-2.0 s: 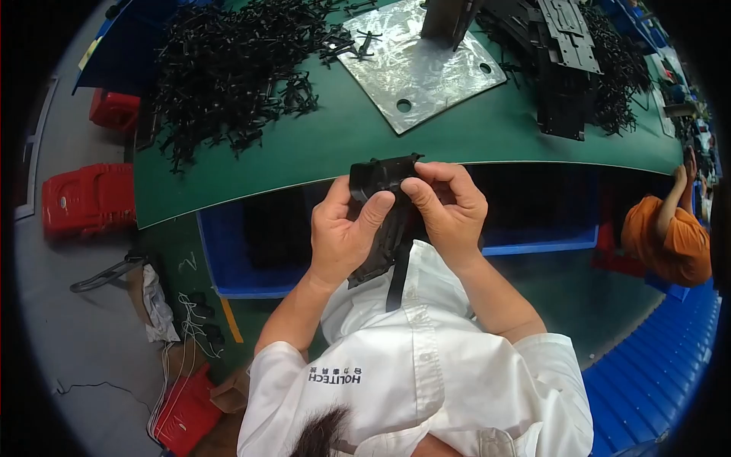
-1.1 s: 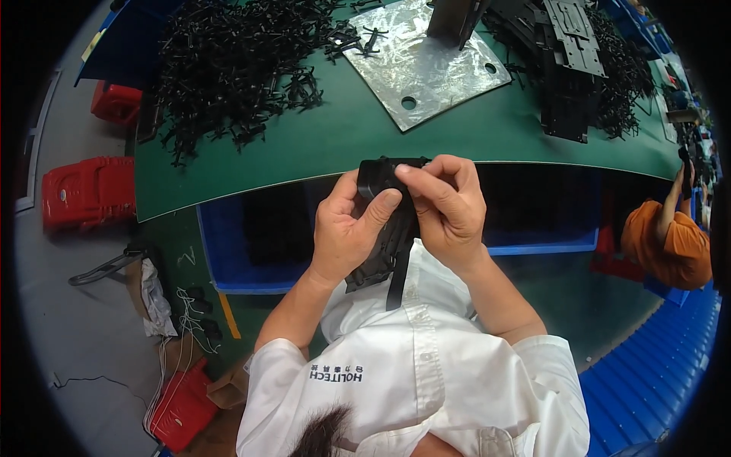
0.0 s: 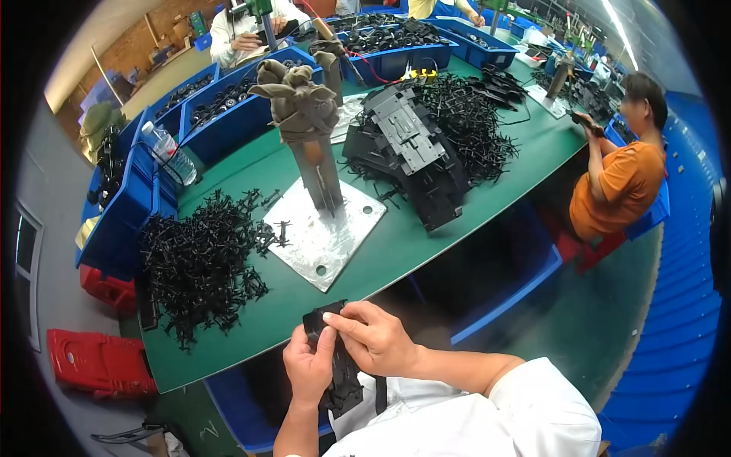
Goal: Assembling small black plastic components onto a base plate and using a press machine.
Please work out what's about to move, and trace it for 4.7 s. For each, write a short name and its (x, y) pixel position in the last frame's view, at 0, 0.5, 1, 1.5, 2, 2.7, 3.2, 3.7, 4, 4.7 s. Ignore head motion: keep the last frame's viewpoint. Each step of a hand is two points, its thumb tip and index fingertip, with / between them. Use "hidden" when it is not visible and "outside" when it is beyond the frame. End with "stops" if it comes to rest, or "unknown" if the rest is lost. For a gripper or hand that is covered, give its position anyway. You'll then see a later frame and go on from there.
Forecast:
black plastic toy car base plate: (339, 368) (364, 352) (368, 365) (366, 365) (370, 364) (366, 364) (348, 372) (351, 367) (382, 349) (406, 323)
left hand: (331, 331)/(326, 324) (367, 327)/(354, 305) (328, 316)/(347, 315) (331, 321)/(349, 318) (334, 323)/(351, 322) (331, 324)/(349, 325) (320, 316)/(346, 319) (322, 313)/(346, 314) (360, 311)/(365, 314) (386, 307)/(393, 291)
right hand: (349, 332)/(331, 316) (373, 310)/(353, 297) (364, 321)/(348, 304) (358, 321)/(351, 306) (360, 324)/(352, 306) (357, 325)/(348, 309) (374, 318)/(348, 308) (374, 320)/(348, 310) (381, 317)/(365, 295) (396, 310)/(400, 279)

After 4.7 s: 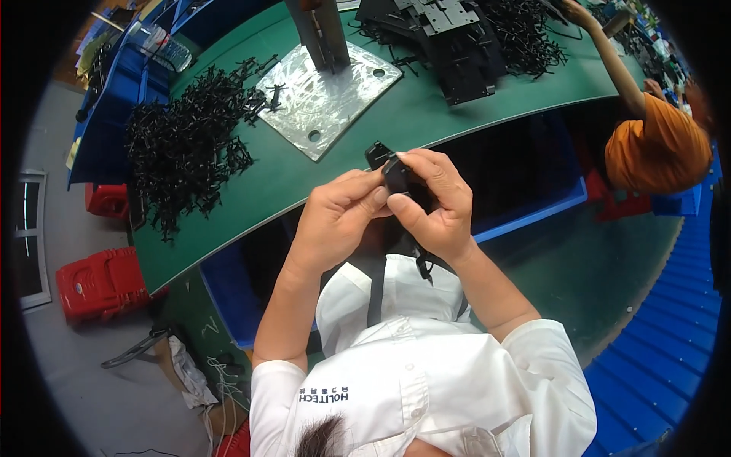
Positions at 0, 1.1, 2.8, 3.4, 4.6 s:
black plastic toy car base plate: (407, 217) (408, 214) (392, 216) (385, 198) (376, 172)
left hand: (384, 193)/(396, 173) (384, 171)/(404, 157) (352, 147)/(359, 152) (335, 123)/(351, 134) (320, 105)/(336, 109)
right hand: (396, 198)/(405, 157) (440, 170)/(422, 144) (420, 145)/(397, 141) (406, 125)/(408, 104) (395, 102)/(383, 92)

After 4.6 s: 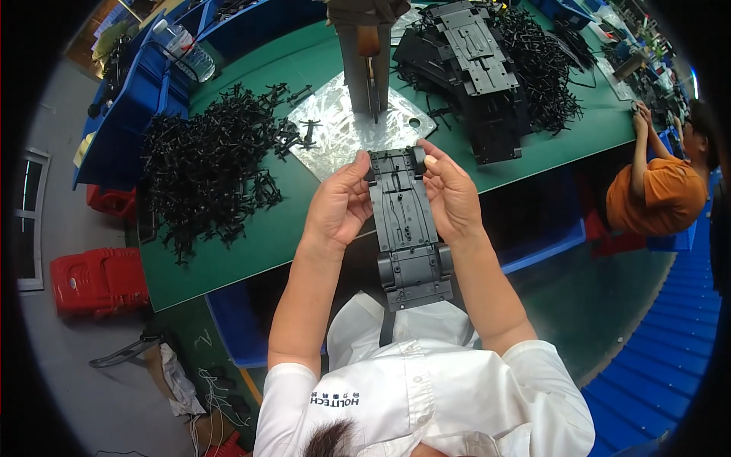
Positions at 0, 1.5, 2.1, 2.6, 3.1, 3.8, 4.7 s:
black plastic toy car base plate: (405, 224) (400, 186) (395, 181) (395, 182) (396, 178) (394, 176) (391, 172)
left hand: (360, 153)/(372, 157) (358, 115)/(373, 128) (358, 113)/(373, 129) (357, 113)/(372, 129) (356, 110)/(375, 125) (357, 111)/(374, 127) (355, 110)/(380, 129)
right hand: (430, 157)/(417, 144) (428, 130)/(419, 127) (427, 128)/(417, 126) unknown

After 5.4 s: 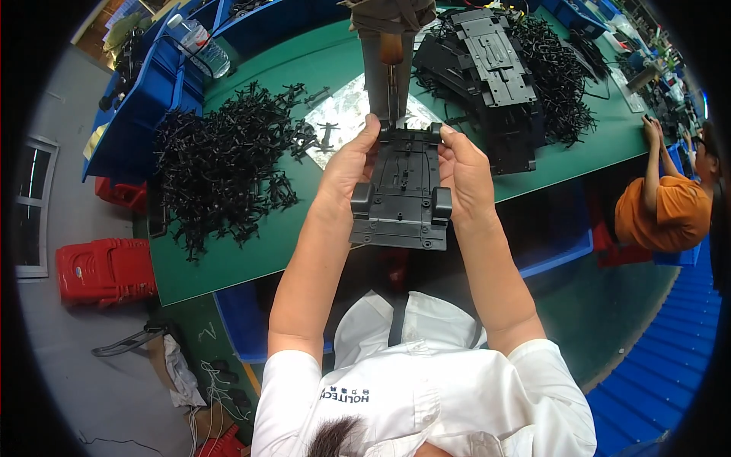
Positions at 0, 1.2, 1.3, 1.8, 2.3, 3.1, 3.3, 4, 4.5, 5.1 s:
black plastic toy car base plate: (403, 178) (401, 178) (401, 179) (403, 180) (403, 181) (406, 220) (403, 235) (395, 239) (396, 238) (399, 228)
left hand: (371, 115)/(396, 138) (370, 114)/(395, 134) (370, 115)/(394, 136) (370, 115)/(396, 138) (370, 115)/(394, 139) (368, 146)/(388, 155) (357, 164)/(385, 171) (347, 180)/(375, 186) (346, 179)/(370, 186) (352, 159)/(381, 166)

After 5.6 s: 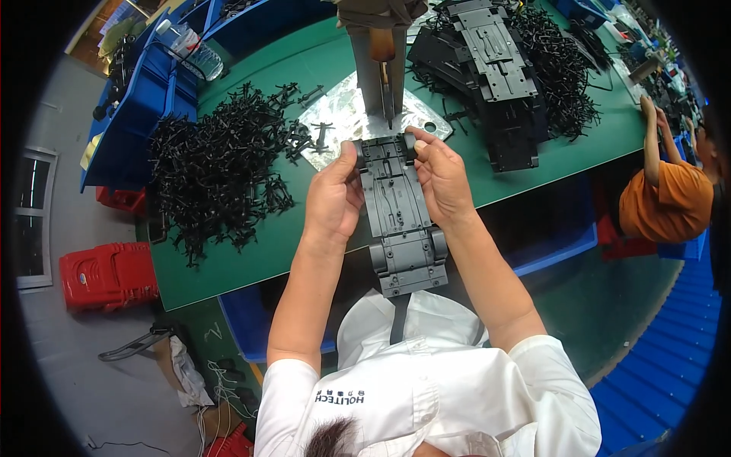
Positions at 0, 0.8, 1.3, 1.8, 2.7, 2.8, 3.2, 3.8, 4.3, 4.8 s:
black plastic toy car base plate: (396, 210) (393, 202) (393, 200) (393, 199) (391, 195) (390, 195) (389, 193) (388, 191) (396, 208) (404, 235)
left hand: (344, 141)/(369, 146) (339, 131)/(361, 139) (338, 129)/(361, 137) (339, 128)/(358, 137) (338, 125)/(357, 133) (338, 125)/(357, 134) (339, 124)/(355, 133) (339, 124)/(354, 133) (348, 138)/(367, 144) (353, 166)/(380, 173)
right hand: (419, 144)/(406, 130) (417, 134)/(404, 123) (416, 131)/(405, 122) (416, 132)/(405, 122) (413, 127)/(406, 119) (413, 127)/(405, 119) (413, 128)/(405, 120) (412, 126)/(403, 120) (422, 143)/(409, 132) (437, 170)/(425, 151)

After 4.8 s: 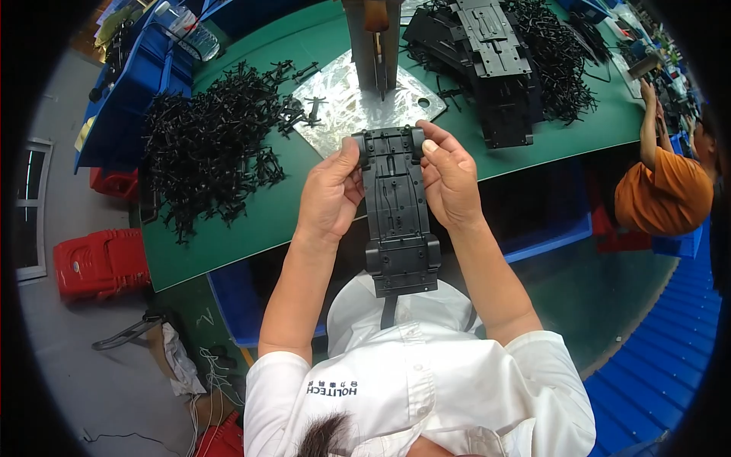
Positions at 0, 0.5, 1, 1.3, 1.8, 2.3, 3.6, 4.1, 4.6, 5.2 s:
black plastic toy car base plate: (396, 208) (399, 214) (400, 213) (403, 213) (405, 211) (407, 212) (407, 213) (408, 212) (400, 216) (439, 200)

